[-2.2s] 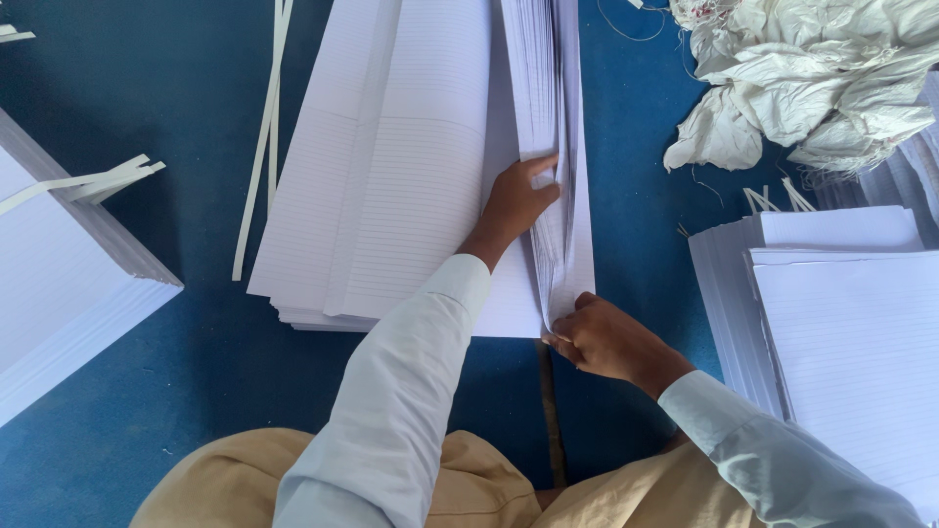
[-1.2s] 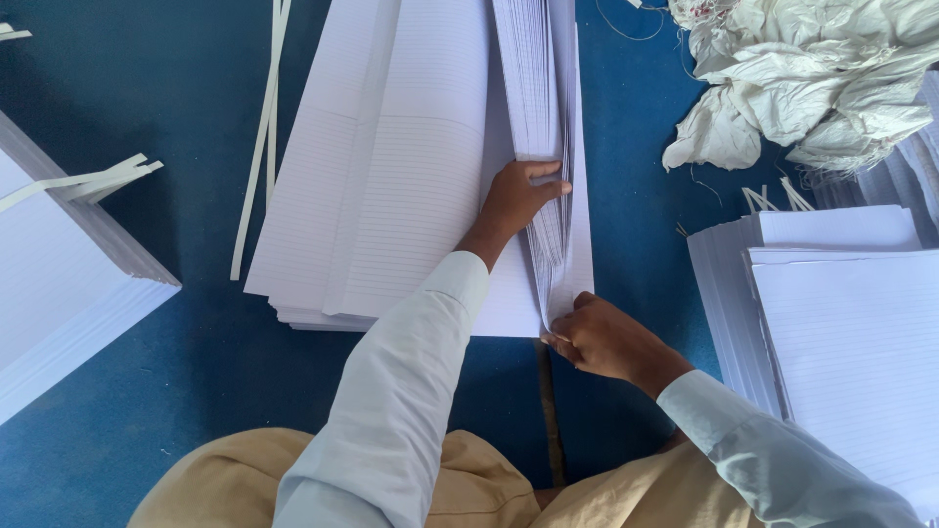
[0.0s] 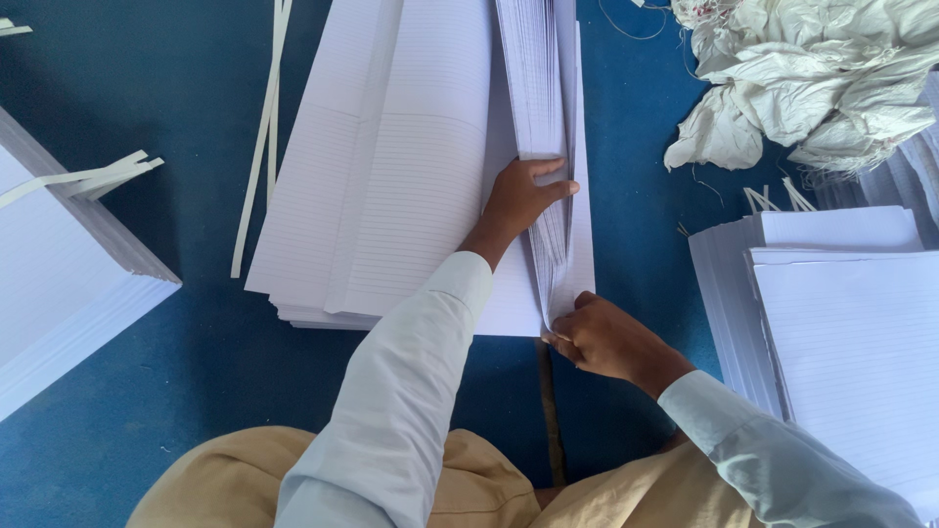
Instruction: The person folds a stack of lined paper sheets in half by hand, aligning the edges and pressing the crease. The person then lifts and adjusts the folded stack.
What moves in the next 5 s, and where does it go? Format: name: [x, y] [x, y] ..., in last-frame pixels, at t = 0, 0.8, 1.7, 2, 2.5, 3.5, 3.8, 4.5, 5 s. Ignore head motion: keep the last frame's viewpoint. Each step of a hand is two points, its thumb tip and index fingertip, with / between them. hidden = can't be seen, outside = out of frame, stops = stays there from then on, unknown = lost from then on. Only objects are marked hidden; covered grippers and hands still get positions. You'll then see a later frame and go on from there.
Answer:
stack of lined paper sheets: [436, 147] [437, 146] [440, 146] [438, 148] [437, 149] [437, 148] [437, 149] [451, 135] [451, 140]
left hand: [579, 186]/[563, 161] [571, 188]/[563, 160] [559, 188]/[551, 194] [558, 188]/[551, 197] [557, 184]/[553, 188] [552, 184]/[538, 181] [537, 169]/[530, 160] [435, 122]/[428, 108] [409, 147]/[380, 132]
right hand: [552, 348]/[564, 346] [552, 349]/[562, 345] [554, 324]/[588, 321] [573, 244]/[567, 241] [581, 240]/[569, 253] [550, 267]/[560, 263] [564, 234]/[553, 251] [505, 270]/[523, 245] [428, 299]/[459, 241]

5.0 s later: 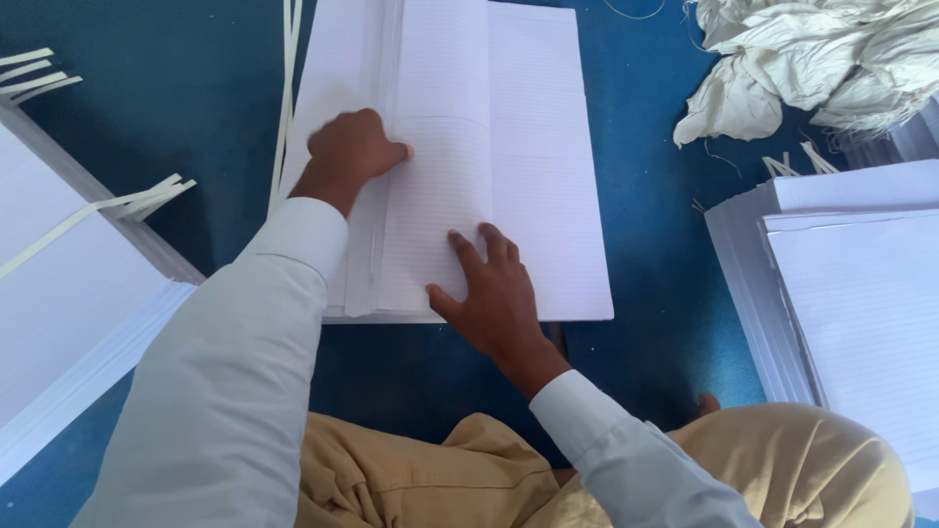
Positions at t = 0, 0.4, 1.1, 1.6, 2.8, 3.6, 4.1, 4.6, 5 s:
left hand: [406, 151]/[379, 141] [566, 178]/[560, 175] [576, 199]/[575, 209] [577, 192]/[580, 200] [565, 176]/[568, 164] [551, 142]/[554, 145] [550, 123]/[550, 143] [572, 149]/[545, 143] [570, 151]/[548, 143]
right hand: [434, 291]/[459, 233] [434, 289]/[457, 240] [511, 284]/[512, 264] [594, 281]/[615, 274] [601, 275]/[611, 313] [584, 324]/[591, 320] [571, 316]/[585, 323] stops

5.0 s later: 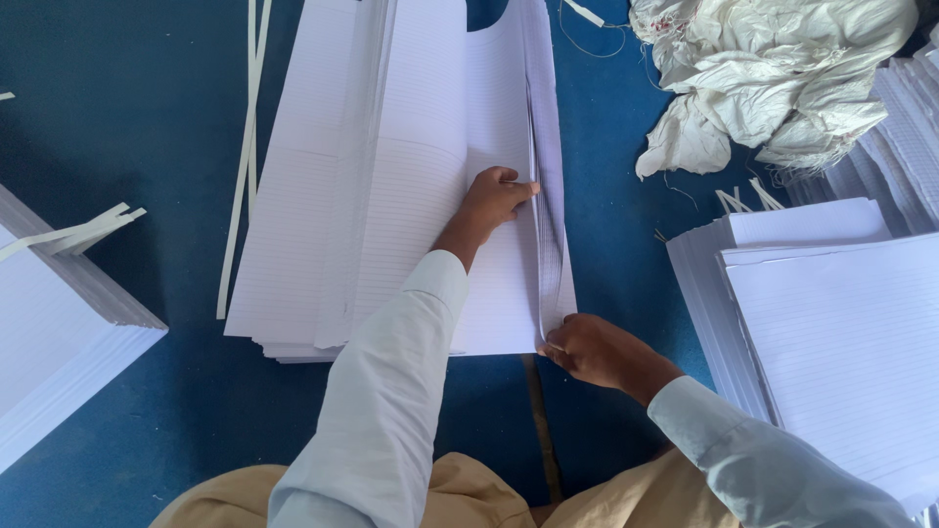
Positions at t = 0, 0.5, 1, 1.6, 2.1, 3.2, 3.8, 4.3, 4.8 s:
left hand: [536, 185]/[513, 175] [535, 184]/[517, 177] [534, 199]/[502, 131] [548, 183]/[526, 174] [542, 188]/[525, 174] [538, 177]/[532, 175] [542, 190]/[521, 173] [523, 195]/[518, 138] [550, 189]/[524, 169]

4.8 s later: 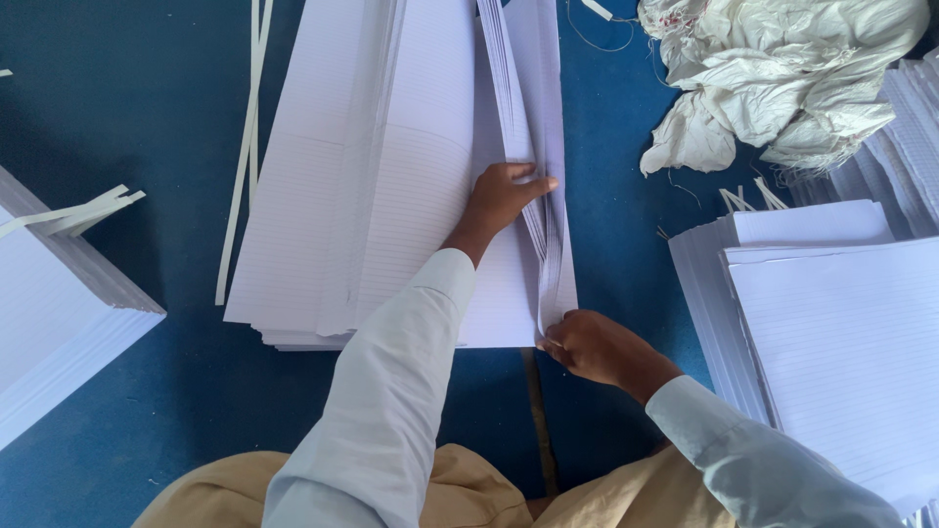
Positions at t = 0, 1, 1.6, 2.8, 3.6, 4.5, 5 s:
left hand: [557, 184]/[532, 164] [545, 187]/[529, 168] [540, 174]/[531, 154] [549, 184]/[533, 166] [532, 192]/[524, 194] [531, 193]/[524, 197] [543, 186]/[533, 157]
right hand: [542, 347]/[553, 351] [543, 349]/[554, 350] [541, 347]/[551, 350] [542, 347]/[552, 351] [543, 338]/[556, 346] [556, 304]/[566, 320] [531, 296]/[545, 273]

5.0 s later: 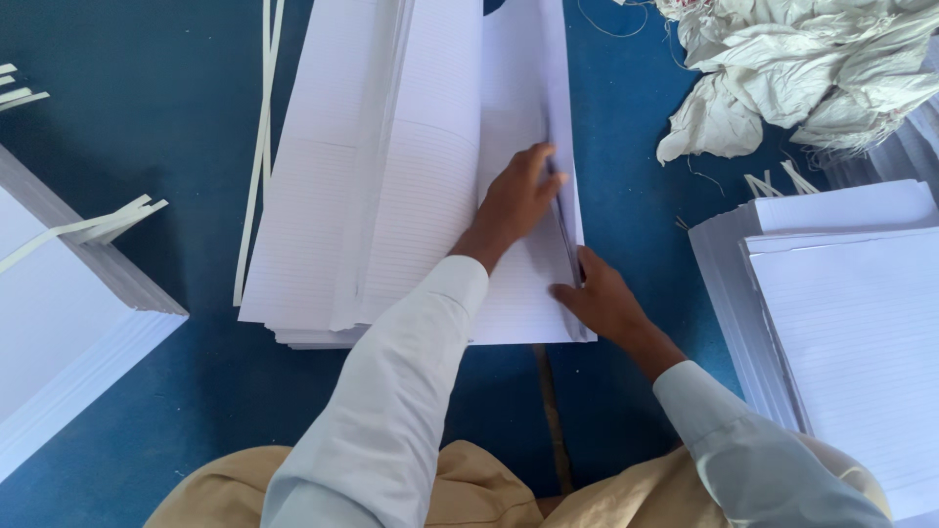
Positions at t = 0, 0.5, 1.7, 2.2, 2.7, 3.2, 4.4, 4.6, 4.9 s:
stack of lined paper sheets: [423, 158] [436, 171] [439, 168] [443, 169] [455, 164] [457, 165] [458, 173] [454, 167] [462, 165]
left hand: [562, 177]/[551, 148] [481, 205]/[373, 138] [532, 233]/[509, 219] [307, 248]/[233, 231] [323, 270]/[280, 250] [321, 247]/[286, 258] [307, 288]/[313, 283] [277, 283]/[279, 291] [316, 290]/[294, 256]
right hand: [552, 289]/[568, 265] [564, 291]/[570, 260] [589, 256]/[569, 271] [579, 264]/[573, 275] [581, 259]/[572, 274] [567, 273]/[581, 271] [584, 260]/[577, 263] [572, 275]/[570, 276] [570, 280]/[569, 276]

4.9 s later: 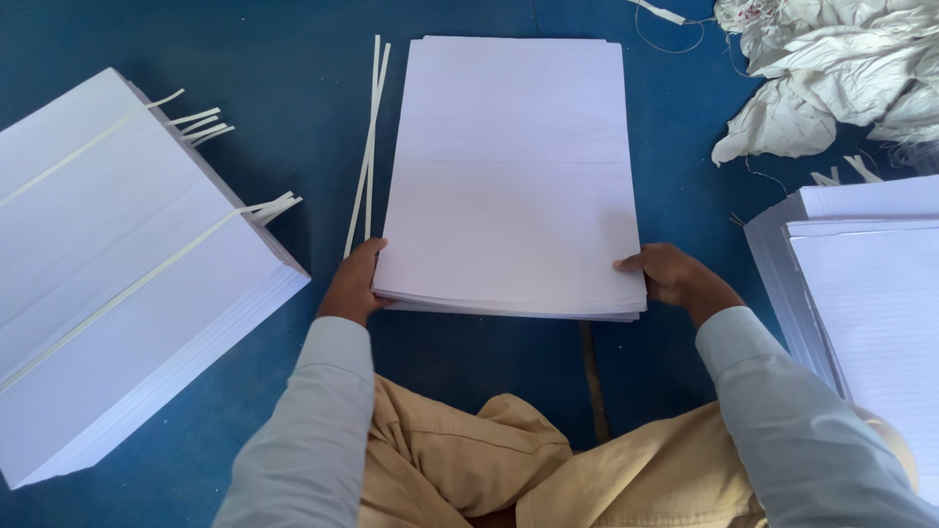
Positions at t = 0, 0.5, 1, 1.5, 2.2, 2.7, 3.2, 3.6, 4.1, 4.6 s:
stack of lined paper sheets: [512, 164] [507, 170] [511, 180] stops
left hand: [402, 262]/[390, 243] [403, 210]/[404, 226] [420, 163]/[398, 175] [435, 171]/[403, 154] [428, 178]/[401, 149] [422, 183]/[399, 165] [420, 181]/[408, 166] [430, 188]/[395, 171] [424, 155]/[408, 162] [427, 128]/[412, 140]
right hand: [617, 258]/[623, 259] [615, 221]/[617, 235] [616, 174]/[620, 189] [597, 181]/[630, 187] [599, 179]/[625, 164] [596, 178]/[623, 173] [594, 184]/[627, 174] [594, 180]/[631, 172] [596, 152]/[612, 173] [595, 119]/[608, 137]

